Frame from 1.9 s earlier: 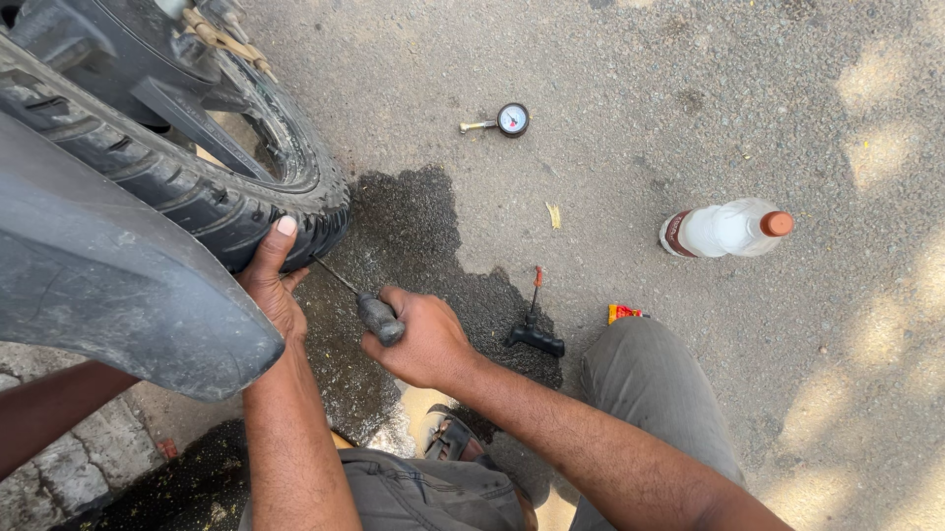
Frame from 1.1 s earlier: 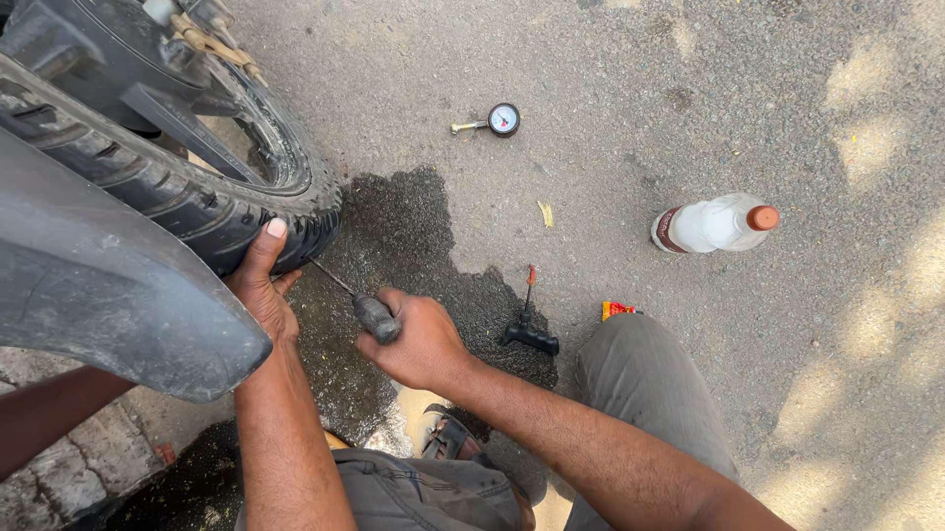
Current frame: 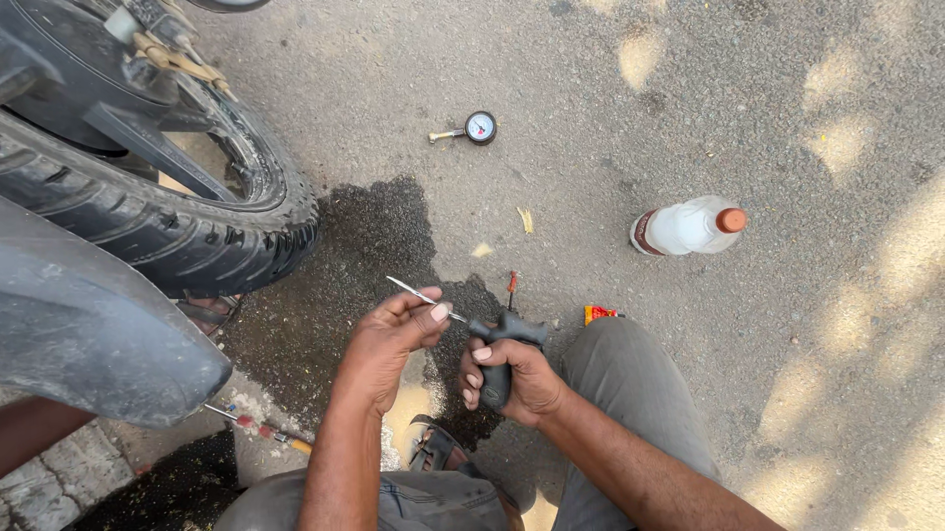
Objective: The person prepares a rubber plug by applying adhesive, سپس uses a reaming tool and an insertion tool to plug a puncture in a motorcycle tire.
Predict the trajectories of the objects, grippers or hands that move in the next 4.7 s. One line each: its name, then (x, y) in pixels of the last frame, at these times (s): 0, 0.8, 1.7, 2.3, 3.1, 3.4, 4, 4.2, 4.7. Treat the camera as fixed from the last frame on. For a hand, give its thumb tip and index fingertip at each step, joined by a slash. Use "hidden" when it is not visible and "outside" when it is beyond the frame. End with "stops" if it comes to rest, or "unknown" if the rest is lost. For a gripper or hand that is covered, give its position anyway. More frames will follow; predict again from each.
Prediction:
gray T-handle reaming tool: (487, 347) (494, 352) (429, 318) (361, 315) (372, 300) (358, 283) (330, 322) (328, 327) (357, 327)
left hand: (438, 312)/(440, 295) (412, 282)/(419, 294) (352, 316)/(345, 318) (227, 273)/(149, 288) (161, 287)/(195, 302) (226, 269)/(153, 280) (237, 263)/(119, 288) (236, 257)/(129, 286) (230, 249)/(104, 274)
right hand: (482, 351)/(480, 362) (482, 359)/(488, 339) (409, 345)/(414, 309) (348, 344)/(354, 305) (361, 331)/(347, 311) (362, 310)/(346, 288) (323, 348)/(339, 329) (323, 354)/(340, 340) (348, 353)/(363, 347)

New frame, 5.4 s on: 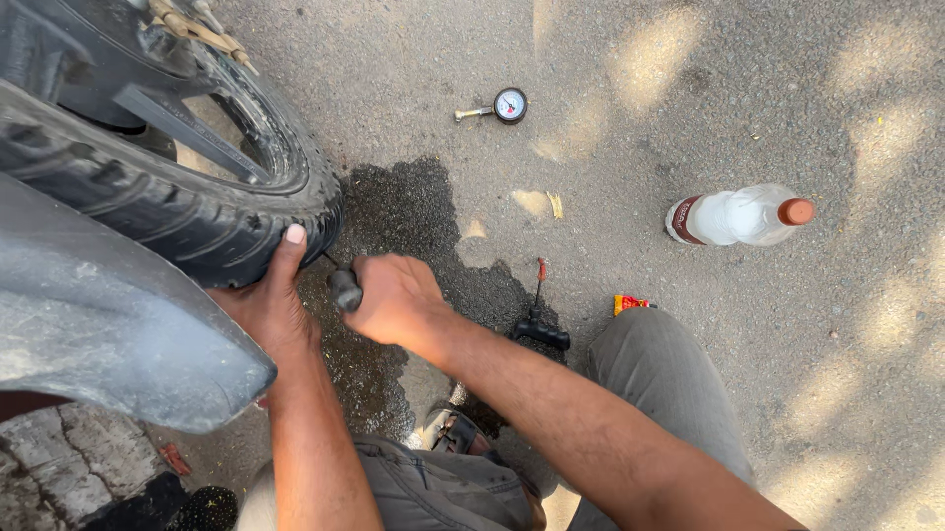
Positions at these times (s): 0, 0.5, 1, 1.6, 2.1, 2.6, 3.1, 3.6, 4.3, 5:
gray T-handle reaming tool: (343, 283) (319, 297) (357, 332) (375, 345) (331, 308) (387, 335) (355, 307) (322, 285) (344, 317) (354, 325)
left hand: (294, 240)/(211, 230) (265, 240)/(189, 224) (272, 250)/(222, 274) (275, 238)/(198, 228) (273, 245)/(224, 233) (271, 245)/(217, 233) (273, 241)/(204, 237) (268, 231)/(222, 228) (269, 234)/(224, 232) (271, 253)/(204, 236)
right hand: (352, 304)/(363, 290) (329, 319)/(337, 297) (360, 347)/(376, 310) (358, 340)/(386, 310) (337, 322)/(351, 299) (386, 351)/(403, 328) (360, 319)/(371, 307) (343, 316)/(346, 291) (343, 327)/(356, 296) (357, 338)/(367, 323)

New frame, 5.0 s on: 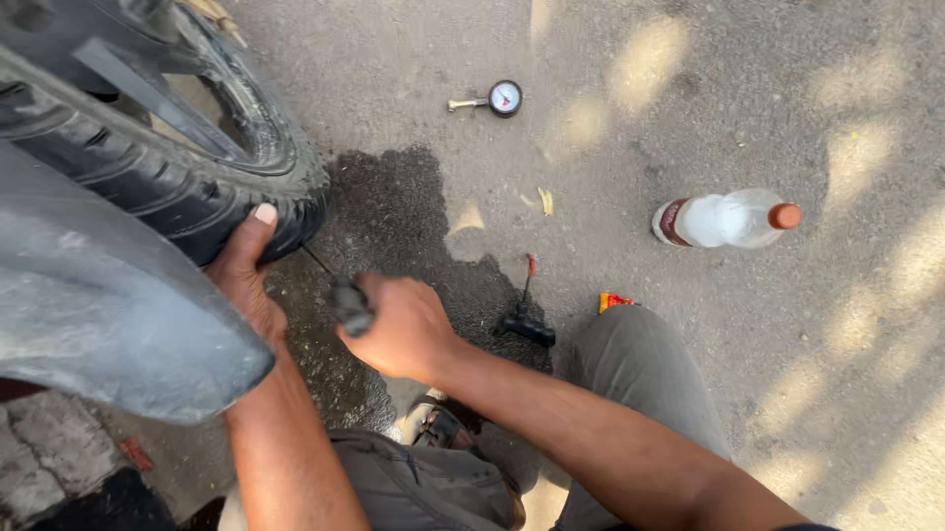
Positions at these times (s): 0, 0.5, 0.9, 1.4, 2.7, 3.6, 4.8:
gray T-handle reaming tool: (345, 298) (329, 237) (305, 268) (345, 298) (368, 283) (460, 317) (329, 273)
left hand: (262, 215)/(186, 192) (263, 210)/(215, 198) (250, 192)/(135, 208) (225, 191)/(122, 210) (196, 200)/(91, 231) (276, 238)/(175, 239) (201, 198)/(140, 220)
right hand: (348, 312)/(360, 297) (305, 263)/(311, 267) (320, 286)/(329, 260) (353, 310)/(363, 275) (374, 298)/(381, 274) (440, 346)/(455, 337) (331, 290)/(349, 284)

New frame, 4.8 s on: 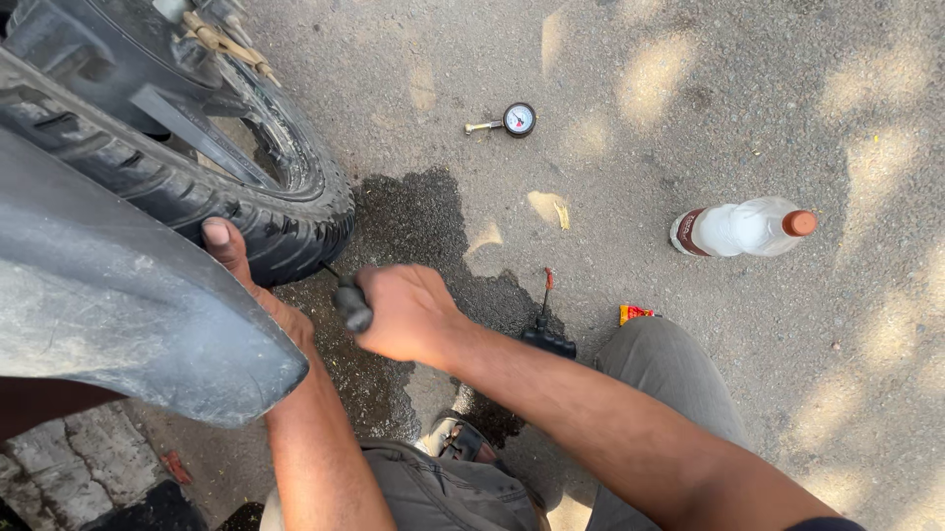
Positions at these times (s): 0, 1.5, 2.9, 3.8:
gray T-handle reaming tool: (350, 301) (359, 326) (567, 240) (398, 320)
left hand: (234, 237)/(181, 259) (249, 231)/(202, 255) (325, 269)/(231, 274) (332, 275)/(223, 278)
right hand: (352, 316)/(368, 310) (380, 316)/(380, 289) (577, 259)/(582, 242) (400, 351)/(412, 316)

